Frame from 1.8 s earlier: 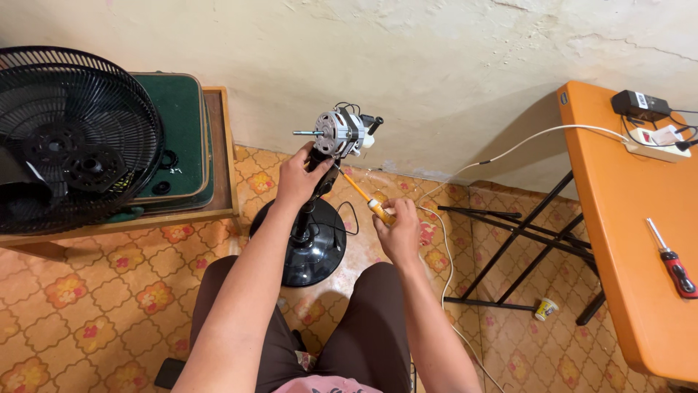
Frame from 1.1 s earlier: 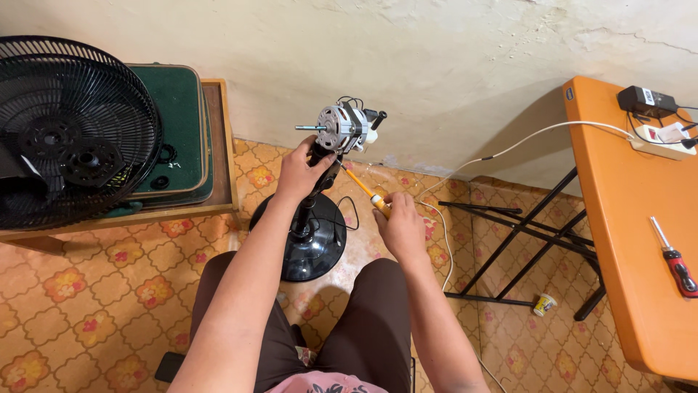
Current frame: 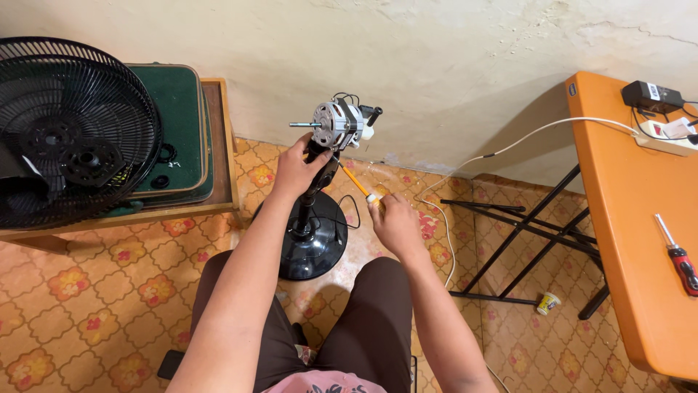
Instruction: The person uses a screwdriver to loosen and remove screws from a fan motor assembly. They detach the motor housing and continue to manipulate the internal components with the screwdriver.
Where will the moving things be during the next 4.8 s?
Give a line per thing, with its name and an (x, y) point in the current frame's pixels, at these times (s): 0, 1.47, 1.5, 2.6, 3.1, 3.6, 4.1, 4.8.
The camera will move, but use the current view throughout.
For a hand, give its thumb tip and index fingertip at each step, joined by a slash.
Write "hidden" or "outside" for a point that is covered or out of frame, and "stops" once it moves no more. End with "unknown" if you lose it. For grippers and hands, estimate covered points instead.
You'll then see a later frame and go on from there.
left hand: (329, 153)/(315, 133) (327, 154)/(312, 134) (327, 154)/(312, 134) (311, 148)/(285, 117) (342, 141)/(326, 100) (328, 151)/(312, 107) stops
right hand: (370, 205)/(381, 204) (395, 200)/(381, 198) (396, 199)/(381, 199) (391, 206)/(382, 207) (378, 208)/(376, 196) (385, 200)/(376, 208) (374, 201)/(382, 211) (381, 213)/(378, 204)

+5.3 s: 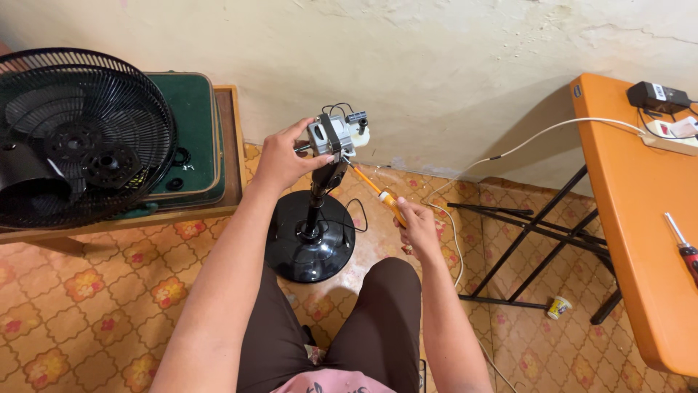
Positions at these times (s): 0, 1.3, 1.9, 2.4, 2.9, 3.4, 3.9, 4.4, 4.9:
orange and white screwdriver: (383, 195) (384, 195) (384, 197) (382, 198) (379, 199) (379, 201) (375, 191) (353, 163) (359, 167)
silver fan motor assembly: (332, 135) (298, 172) (303, 167) (304, 159) (302, 158) (297, 162) (298, 163) (289, 169) (284, 169)
left hand: (331, 158)/(315, 117) (304, 197)/(291, 159) (307, 194)/(291, 152) (306, 187)/(294, 147) (302, 185)/(286, 142) (299, 188)/(287, 147) (301, 190)/(285, 148) (293, 195)/(277, 151) (288, 195)/(274, 153)
right hand: (400, 200)/(391, 205) (390, 206)/(393, 203) (390, 207)/(390, 206) (384, 208)/(389, 204) (380, 211)/(383, 202) (379, 208)/(382, 197) (359, 189)/(366, 194) (341, 163)/(347, 168) (345, 165)/(350, 165)

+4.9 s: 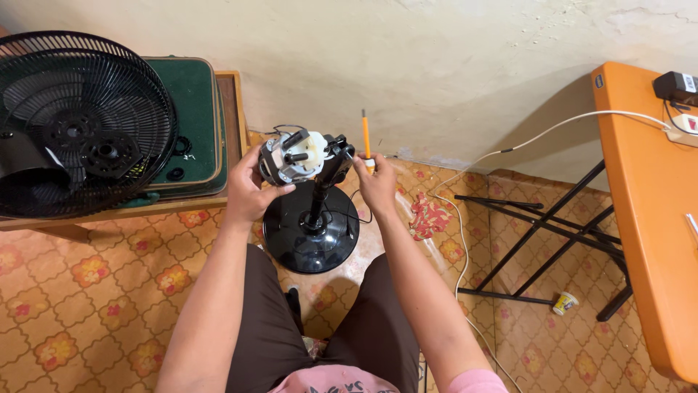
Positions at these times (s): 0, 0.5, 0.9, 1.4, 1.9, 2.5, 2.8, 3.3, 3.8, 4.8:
orange and white screwdriver: (369, 158) (355, 195) (346, 204) (344, 206) (355, 198) (363, 150) (370, 157) (359, 179) (360, 189) (375, 223)
silver fan motor assembly: (291, 158) (288, 182) (298, 186) (300, 191) (286, 181) (269, 161) (271, 160) (273, 154) (278, 153) (277, 146)
black fan stand with round base: (312, 223) (312, 223) (312, 223) (312, 223) (312, 223) (311, 212) (308, 203) (310, 203) (314, 205) (311, 214)
left hand: (295, 187)/(281, 142) (297, 211)/(275, 173) (309, 217)/(280, 184) (313, 222)/(283, 189) (298, 203)/(271, 170) (275, 186)/(254, 144) (276, 185)/(256, 140) (279, 177)/(258, 139) (285, 176)/(261, 139) (282, 172)/(266, 139)
right hand: (355, 156)/(360, 156) (339, 195)/(338, 191) (324, 206)/(329, 196) (319, 209)/(324, 194) (333, 202)/(336, 189) (344, 177)/(346, 145) (341, 179)/(349, 151) (322, 181)/(353, 173) (322, 189)/(350, 183) (351, 228)/(365, 214)

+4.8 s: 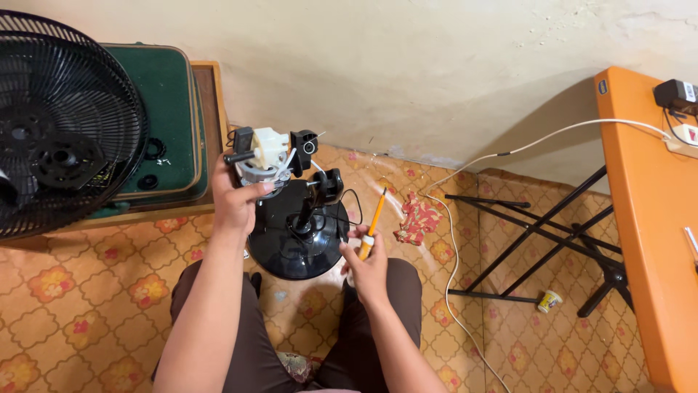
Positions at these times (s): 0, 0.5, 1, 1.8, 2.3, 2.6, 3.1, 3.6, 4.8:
orange and white screwdriver: (369, 237) (370, 256) (362, 257) (352, 201) (365, 205) (366, 207) (336, 202) (327, 172) (337, 177)
silver fan motor assembly: (263, 158) (258, 170) (252, 164) (255, 163) (258, 155) (263, 151) (265, 158) (270, 168) (295, 174)
left hand: (269, 187)/(250, 149) (256, 199)/(246, 151) (243, 189)/(246, 149) (250, 190)/(242, 148) (256, 180)/(247, 145) (261, 173)/(249, 142) (272, 185)/(247, 142) (276, 193)/(255, 143) (279, 197)/(276, 143)
right hand: (343, 243)/(358, 227) (350, 268)/(356, 247) (344, 267)/(347, 249) (313, 202)/(343, 190) (345, 222)/(361, 194) (356, 231)/(361, 201) (322, 212)/(326, 195) (303, 197)/(317, 158) (308, 193)/(322, 168)

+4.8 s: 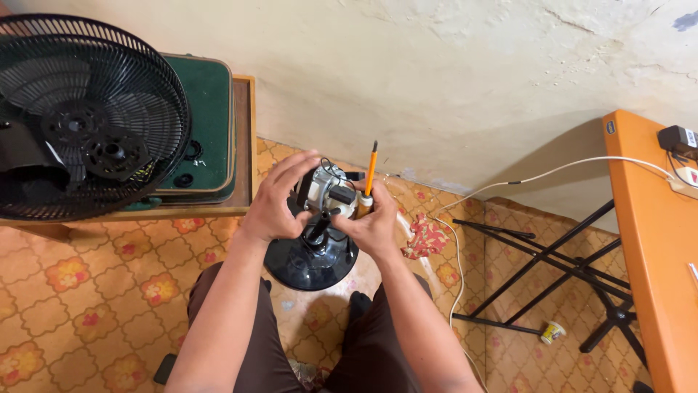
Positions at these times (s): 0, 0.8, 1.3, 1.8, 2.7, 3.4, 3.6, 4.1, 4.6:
orange and white screwdriver: (366, 196) (393, 196) (379, 175) (370, 172) (360, 236) (340, 222) (338, 221) (338, 225) (332, 233)
silver fan motor assembly: (328, 191) (349, 169) (336, 153) (326, 155) (306, 158) (302, 160) (300, 162) (303, 165) (302, 169)
left hand: (311, 212)/(316, 162) (322, 168)/(336, 152) (301, 148)/(327, 141) (289, 142)/(322, 143) (272, 148)/(300, 143) (268, 149)/(293, 143) (265, 148)/(292, 142) (269, 151)/(298, 145) (267, 158)/(291, 151)
right hand: (337, 210)/(353, 187) (349, 194)/(378, 180) (336, 179)/(362, 156) (340, 184)/(354, 155) (370, 258)/(367, 229) (346, 240)/(346, 214) (344, 241)/(343, 214) (344, 241)/(343, 218) (337, 250)/(338, 227)

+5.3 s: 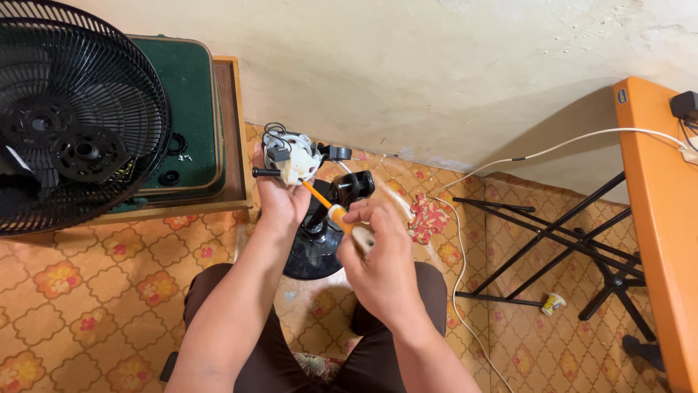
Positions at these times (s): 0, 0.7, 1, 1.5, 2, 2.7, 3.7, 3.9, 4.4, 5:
orange and white screwdriver: (335, 211) (335, 211) (332, 213) (337, 204) (334, 195) (321, 197) (342, 203) (349, 195) (355, 192) (345, 192)
left hand: (252, 148)/(285, 139) (256, 150)/(282, 142) (259, 149)/(283, 140) (264, 148)/(287, 140) (261, 149)/(286, 140) (261, 150)/(285, 140) (267, 147)/(296, 141) stops
right hand: (346, 238)/(352, 218) (342, 228)/(362, 214) (338, 232)/(360, 225) (367, 230)/(346, 205) (340, 217)/(346, 191) (329, 228)/(341, 199) (358, 243)/(381, 216) (375, 226)/(390, 196) (380, 217)/(386, 182) (361, 224)/(368, 192)

